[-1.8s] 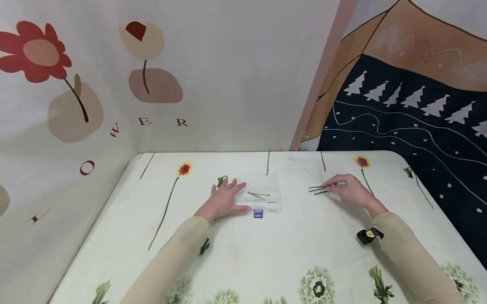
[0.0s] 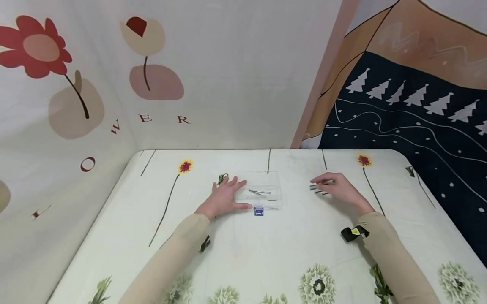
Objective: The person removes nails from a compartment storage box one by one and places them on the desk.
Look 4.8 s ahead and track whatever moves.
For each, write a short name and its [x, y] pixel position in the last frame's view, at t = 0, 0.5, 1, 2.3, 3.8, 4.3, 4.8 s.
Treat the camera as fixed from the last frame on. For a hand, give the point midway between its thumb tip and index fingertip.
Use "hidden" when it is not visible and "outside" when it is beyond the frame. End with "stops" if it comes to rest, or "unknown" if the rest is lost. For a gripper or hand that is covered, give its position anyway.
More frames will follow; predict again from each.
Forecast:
right hand: [308, 183] [289, 181] [278, 176] [251, 189] [250, 198] stops

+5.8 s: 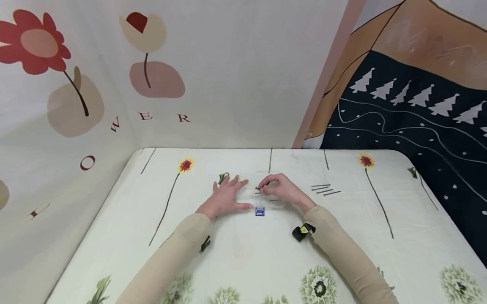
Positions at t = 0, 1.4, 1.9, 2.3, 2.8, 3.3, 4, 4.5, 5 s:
dark long nail: [263, 187] [281, 183] [295, 184] [308, 185] [324, 186] [334, 189] [335, 196] stops
right hand: [253, 190] [272, 185] [287, 186] [300, 187] [313, 188] [323, 190] [328, 195] [324, 189] [310, 189]

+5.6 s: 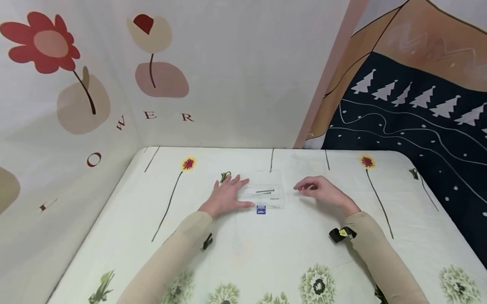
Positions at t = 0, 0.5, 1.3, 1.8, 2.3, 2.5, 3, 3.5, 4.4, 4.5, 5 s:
dark long nail: [265, 191] [265, 191] [265, 191] [265, 191] [268, 191] [268, 192] [267, 193] [263, 192] [269, 191] [272, 190] [280, 191]
right hand: [292, 190] [281, 188] [266, 189] [261, 194] [260, 198] [260, 197] [260, 197] [260, 196] [267, 188] [269, 189] [279, 188]

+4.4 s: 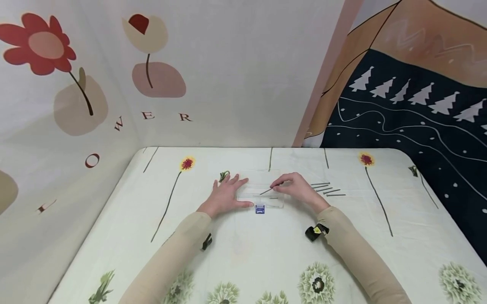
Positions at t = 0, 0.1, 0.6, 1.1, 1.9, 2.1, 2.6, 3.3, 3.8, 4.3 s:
dark long nail: [268, 190] [270, 189] [279, 190] [293, 190] [314, 184] [318, 181] [311, 181] stops
right hand: [266, 187] [267, 188] [277, 187] [292, 187] [316, 181] [318, 179] [311, 177] [314, 176] [311, 175] [298, 176]

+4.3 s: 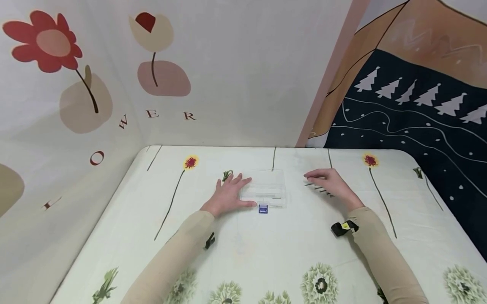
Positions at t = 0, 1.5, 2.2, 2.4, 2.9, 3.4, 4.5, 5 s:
thin silver nail: [265, 195] [265, 195] [265, 195] [265, 195] [264, 193] [273, 187] [291, 184] [305, 184]
right hand: [301, 176] [269, 189] [268, 198] [266, 199] [267, 195] [274, 186] [293, 183] [308, 182]

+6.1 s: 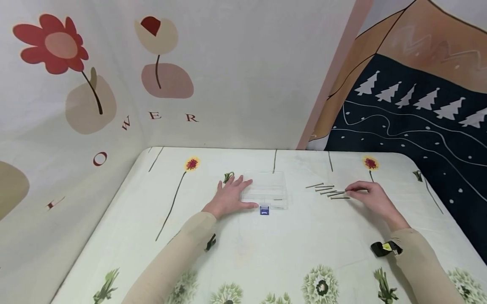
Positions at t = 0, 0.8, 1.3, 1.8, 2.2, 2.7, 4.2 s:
right hand: [341, 191] [349, 193] [345, 190] [321, 192] [305, 193] [288, 196] [276, 209]

